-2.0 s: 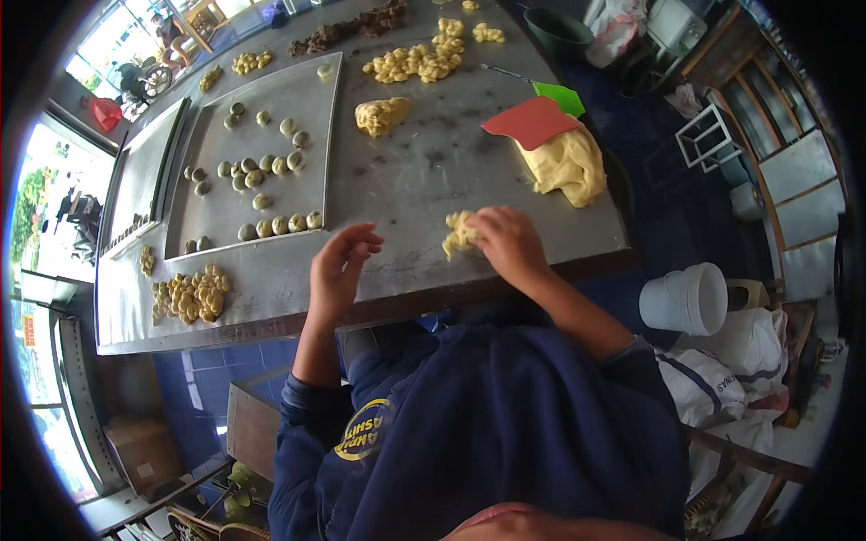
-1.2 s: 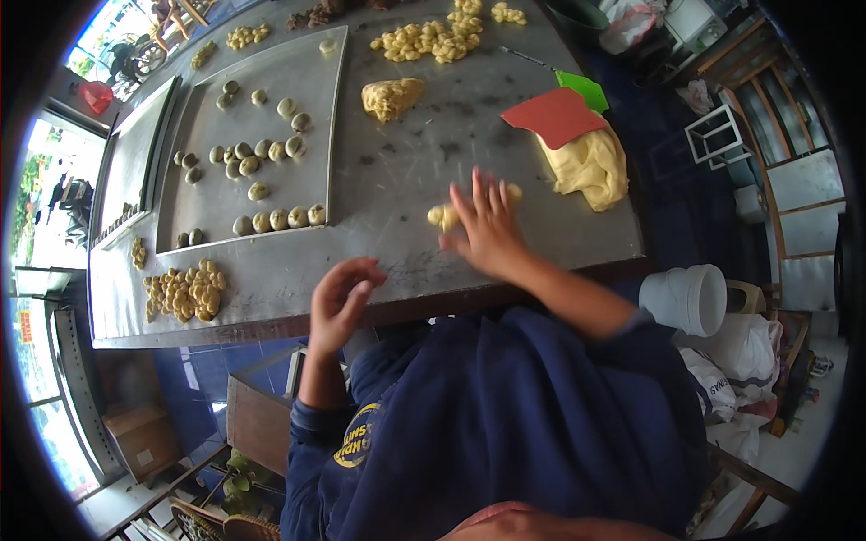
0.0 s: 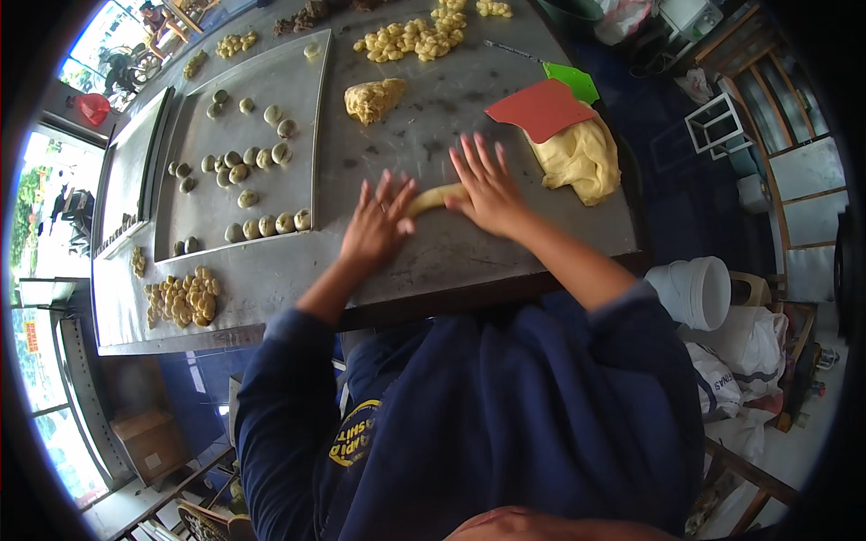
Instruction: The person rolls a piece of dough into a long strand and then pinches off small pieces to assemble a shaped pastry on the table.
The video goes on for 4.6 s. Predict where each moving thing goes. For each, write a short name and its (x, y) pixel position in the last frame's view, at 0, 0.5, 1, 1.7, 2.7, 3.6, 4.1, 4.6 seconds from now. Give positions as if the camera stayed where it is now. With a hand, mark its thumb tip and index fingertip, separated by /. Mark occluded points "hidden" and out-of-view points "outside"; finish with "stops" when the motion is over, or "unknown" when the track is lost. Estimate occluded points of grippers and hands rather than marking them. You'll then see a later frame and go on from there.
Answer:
yellow dough strand: (433, 199) (422, 251) (401, 262) (393, 252) (392, 252) (391, 249) (387, 255) (403, 258)
left hand: (414, 225)/(412, 184) (355, 274)/(365, 258) (440, 256)/(436, 226) (421, 245)/(411, 225) (420, 238)/(409, 223) (422, 234)/(412, 221) (425, 247)/(427, 221) (437, 247)/(436, 231)
right hand: (447, 200)/(451, 151) (478, 247)/(470, 230) (448, 255)/(440, 242) (453, 215)/(446, 201) (468, 220)/(462, 210) (460, 238)/(451, 234) (457, 242)/(453, 222) (449, 252)/(447, 242)

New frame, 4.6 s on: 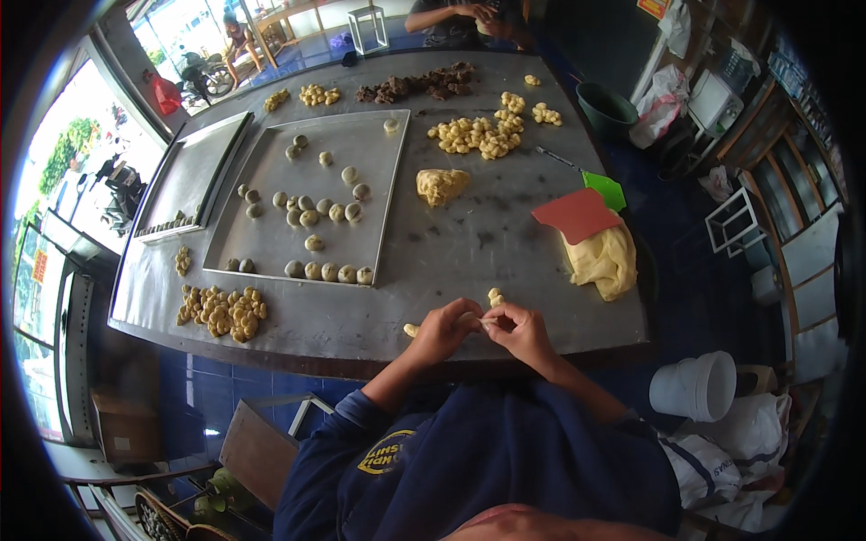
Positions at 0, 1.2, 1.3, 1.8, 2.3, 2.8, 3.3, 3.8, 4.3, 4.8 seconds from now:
yellow dough strand: (447, 326) (465, 324) (451, 313) (455, 315) (472, 322) (449, 325) (470, 330) (444, 321) (469, 331) (446, 322)
left hand: (477, 321)/(477, 308) (469, 322)/(469, 310) (460, 315)/(457, 302) (462, 323)/(463, 307) (478, 324)/(476, 312) (459, 331)/(458, 312) (480, 331)/(481, 319) (455, 330)/(452, 310) (477, 334)/(475, 321) (454, 328)/(450, 310)
right hand: (486, 327)/(486, 319) (483, 333)/(482, 324) (498, 327)/(495, 322) (504, 328)/(503, 307) (494, 330)/(494, 326) (505, 345)/(502, 326) (490, 341)/(489, 332) (504, 354)/(503, 337) (489, 342)/(489, 333) (509, 298)/(502, 285)

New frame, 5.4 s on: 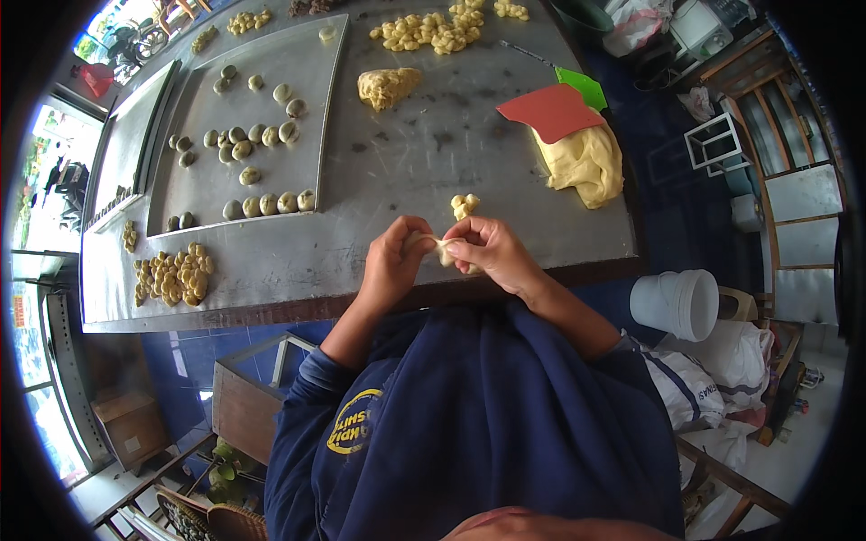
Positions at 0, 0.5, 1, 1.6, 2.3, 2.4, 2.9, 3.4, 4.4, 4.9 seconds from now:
yellow dough strand: (426, 242) (408, 234) (430, 243) (422, 235) (408, 236) (395, 232) (397, 234) (399, 235) (409, 239) (451, 258)
left hand: (430, 239)/(423, 229) (413, 240)/(410, 217) (440, 244)/(432, 227) (427, 245)/(425, 219) (421, 235)/(412, 226) (409, 233)/(397, 217) (449, 248)/(450, 229) (411, 236)/(402, 220) (418, 242)/(412, 223) (459, 266)/(460, 236)
right hand: (449, 246)/(445, 245) (476, 217)/(473, 199) (449, 251)/(446, 245) (477, 230)/(475, 209) (489, 224)/(487, 214) (494, 223)/(493, 210) (452, 261)/(443, 233) (501, 229)/(497, 222) (503, 242)/(499, 235) (463, 269)/(459, 245)

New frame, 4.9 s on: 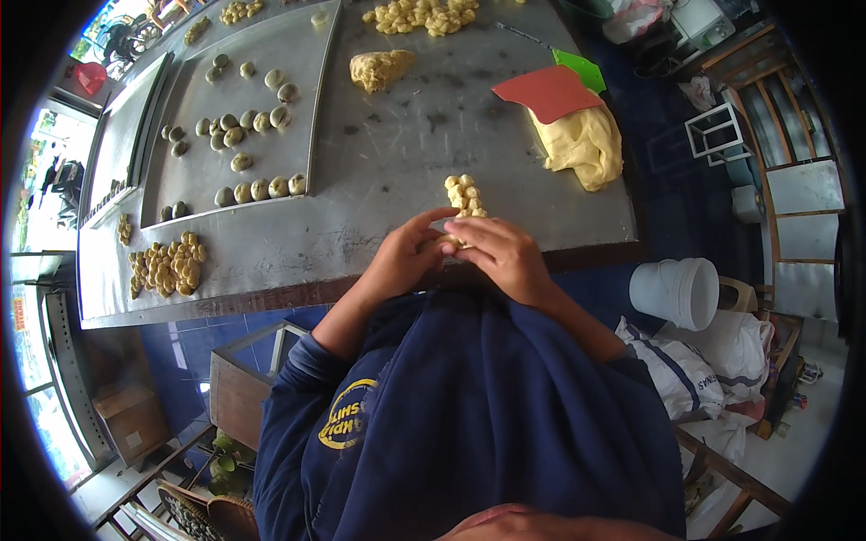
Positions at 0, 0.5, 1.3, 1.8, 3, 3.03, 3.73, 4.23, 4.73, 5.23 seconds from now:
yellow dough strand: (445, 241) (402, 221) (438, 227) (400, 214) hidden hidden hidden hidden hidden hidden
pinch of yellow filling: hidden hidden hidden hidden hidden hidden (442, 104) (461, 173) hidden hidden
left hand: (454, 249)/(455, 219) (410, 223)/(405, 210) (431, 220)/(433, 213) (408, 219)/(408, 198) (345, 229)/(336, 207) (345, 230)/(337, 209) (360, 226)/(358, 205) (429, 173)/(435, 157) (442, 192)/(454, 171) (443, 198)/(447, 185)
right hand: (458, 252)/(453, 226) (495, 238)/(492, 215) (457, 233)/(456, 224) (483, 188)/(472, 174) (388, 81)/(381, 74) (386, 81)/(381, 77) (446, 91)/(439, 96) (460, 181)/(460, 173) (468, 189)/(459, 178) (469, 196)/(468, 192)

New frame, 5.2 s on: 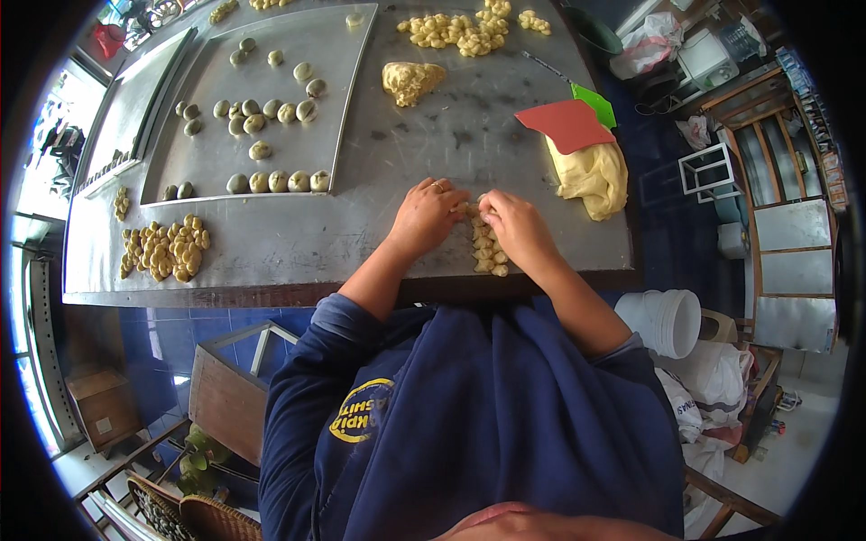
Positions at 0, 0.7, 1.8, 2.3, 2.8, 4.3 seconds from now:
small yellow dough piece: (464, 208) hidden (430, 163) stops
small yellow dough piece: hidden hidden hidden (463, 217) hidden (454, 172)
left hand: (458, 214)/(464, 201) (458, 195)/(460, 179) (467, 218)/(475, 208) (461, 223)/(465, 211) (456, 198)/(462, 191) (463, 214)/(468, 202)
right hand: (486, 214)/(485, 210) (492, 228)/(491, 224) (494, 255)/(493, 254) (499, 275)/(505, 269) (441, 118)/(432, 105) (496, 212)/(497, 207)

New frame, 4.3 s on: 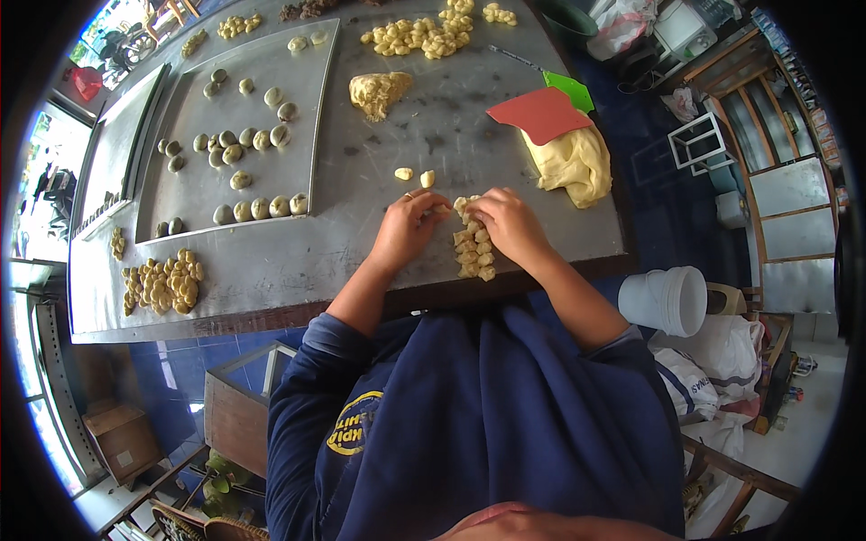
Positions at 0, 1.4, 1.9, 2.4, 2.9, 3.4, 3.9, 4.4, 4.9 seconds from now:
small yellow dough piece: (441, 208) (413, 188) stops
small yellow dough piece: hidden hidden hidden (405, 197) (403, 173) (417, 152) stops
small yellow dough piece: hidden hidden (480, 209) (479, 204) (496, 187) (500, 192) (500, 196) (519, 193) (477, 163)
left hand: (444, 219)/(447, 206) (456, 250)/(456, 233) (431, 228)/(435, 217) (413, 196)/(414, 178) (427, 195)/(439, 172) (447, 213)/(449, 206) (431, 204)/(436, 193) (406, 191)/(412, 179) (455, 222)/(461, 214)
right hand: (477, 213)/(477, 207) (485, 250)/(490, 245) (481, 208)/(489, 203) (481, 205)/(482, 193) (494, 190)/(487, 180) (498, 195)/(488, 185) (498, 202)/(491, 181) (513, 188)/(508, 177) (490, 219)/(485, 205)

